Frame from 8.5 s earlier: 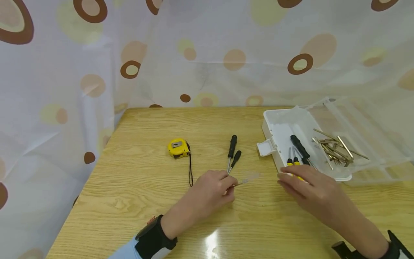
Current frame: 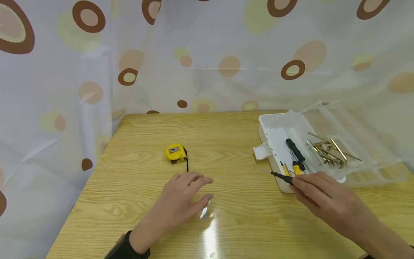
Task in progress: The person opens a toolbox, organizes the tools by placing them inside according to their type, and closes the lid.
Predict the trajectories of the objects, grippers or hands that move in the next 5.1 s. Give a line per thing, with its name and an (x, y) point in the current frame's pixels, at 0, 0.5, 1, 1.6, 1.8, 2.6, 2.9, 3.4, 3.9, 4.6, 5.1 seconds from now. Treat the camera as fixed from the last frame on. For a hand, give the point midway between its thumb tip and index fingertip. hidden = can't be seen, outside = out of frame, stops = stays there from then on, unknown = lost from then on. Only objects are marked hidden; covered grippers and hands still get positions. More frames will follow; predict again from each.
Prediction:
small black-handled screwdriver: (282, 177) (307, 161) (304, 170) (302, 173) hidden hidden hidden hidden hidden (305, 174) (305, 174)
small silver wrench: (205, 209) (205, 209) (205, 209) (205, 206) (204, 206) (208, 198) (207, 201) (205, 205) (215, 196) (213, 194) (211, 198)
left hand: (217, 187) (200, 187) (211, 204) (208, 206) (207, 207) (213, 197) (210, 201) (210, 204) (211, 200) (215, 196) (208, 198)
right hand: (296, 186) (312, 166) (306, 170) (302, 177) (301, 177) (298, 179) (298, 180) (300, 182) (299, 184) (299, 183) (298, 188)

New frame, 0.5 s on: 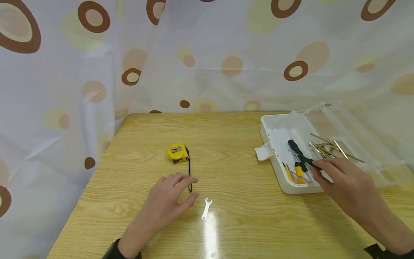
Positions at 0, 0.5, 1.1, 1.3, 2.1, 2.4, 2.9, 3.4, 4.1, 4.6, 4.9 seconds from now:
small black-handled screwdriver: (310, 162) (306, 171) (304, 174) hidden hidden hidden hidden hidden (308, 175) stops
small silver wrench: (206, 209) (206, 209) (206, 205) (206, 206) (210, 198) (209, 200) (207, 205) (217, 196) (215, 194) (213, 198) (214, 188)
left hand: (202, 187) (212, 204) (210, 206) (209, 207) (214, 197) (212, 201) (211, 204) (213, 200) (217, 196) (210, 198) (210, 194)
right hand: (314, 166) (308, 171) (304, 177) (304, 178) (301, 180) (301, 181) (302, 182) (301, 184) (302, 184) (300, 188) (299, 189)

